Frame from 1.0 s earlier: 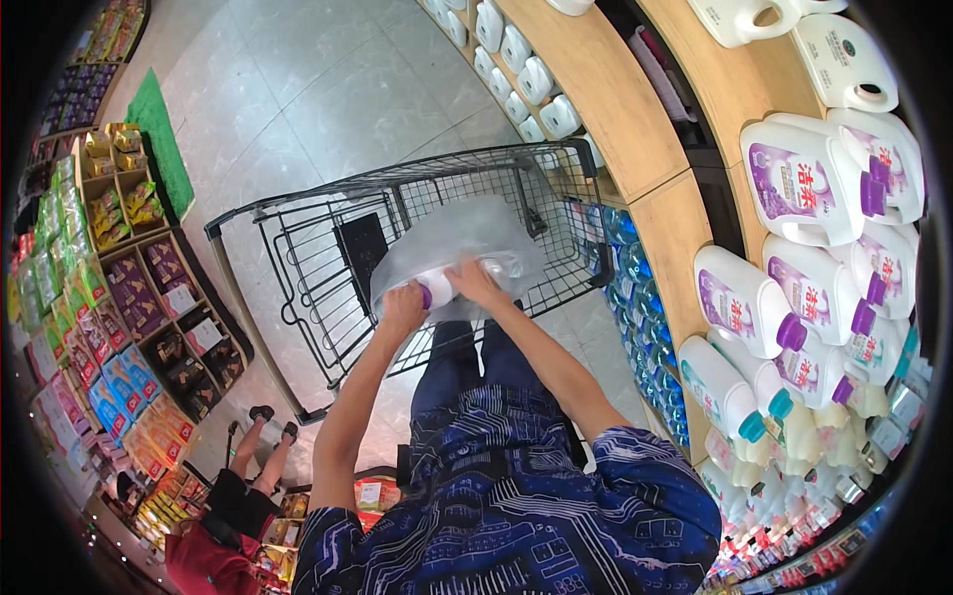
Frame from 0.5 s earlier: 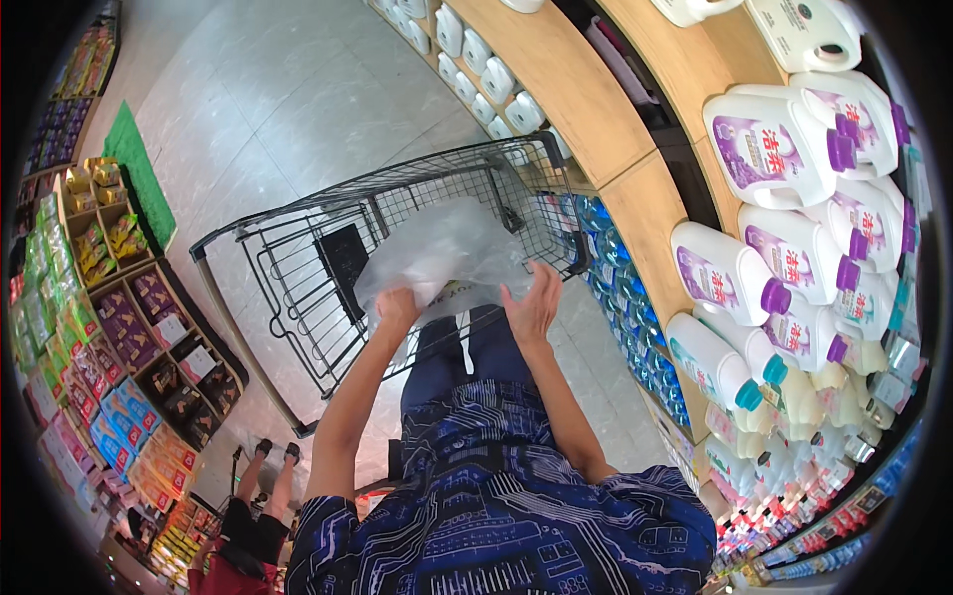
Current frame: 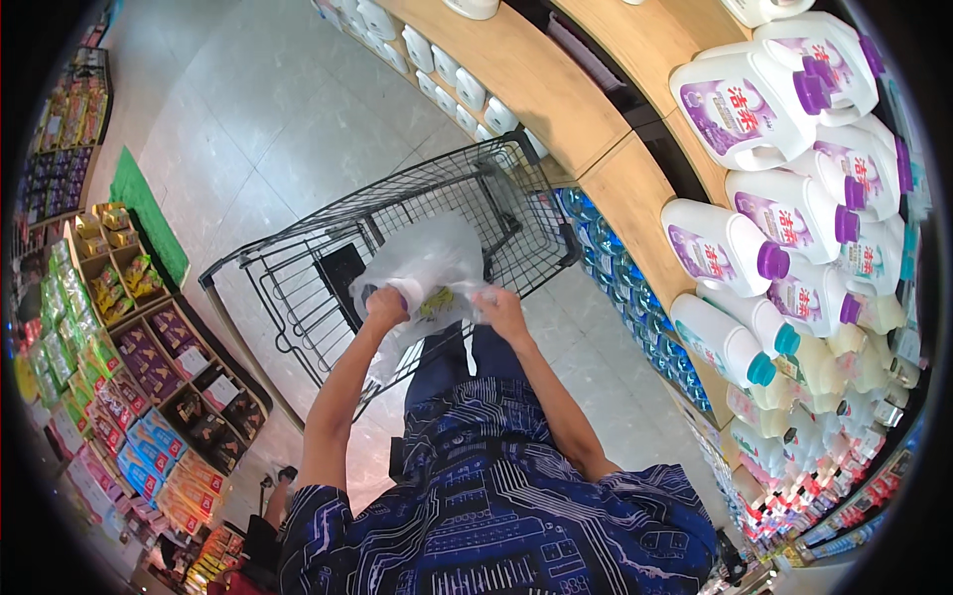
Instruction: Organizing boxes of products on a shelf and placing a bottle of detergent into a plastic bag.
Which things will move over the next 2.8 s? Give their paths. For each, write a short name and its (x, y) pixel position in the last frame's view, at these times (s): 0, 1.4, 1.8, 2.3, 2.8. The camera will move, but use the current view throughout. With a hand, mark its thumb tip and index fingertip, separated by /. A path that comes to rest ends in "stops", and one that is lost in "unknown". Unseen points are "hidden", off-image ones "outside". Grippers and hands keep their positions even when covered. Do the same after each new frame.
white detergent bottle with purple cap: (410, 286) (412, 304) (395, 312) stops
translucent plastic bag: (429, 268) (424, 278) (417, 281) stops
left hand: (408, 319)/(390, 297) (405, 337)/(385, 305) (372, 361)/(359, 355) (365, 343)/(373, 349) (363, 347)/(372, 353)
right hand: (475, 295)/(478, 293) (441, 306)/(451, 293) (399, 312)/(401, 295) (455, 268)/(450, 253) (454, 275)/(446, 267)

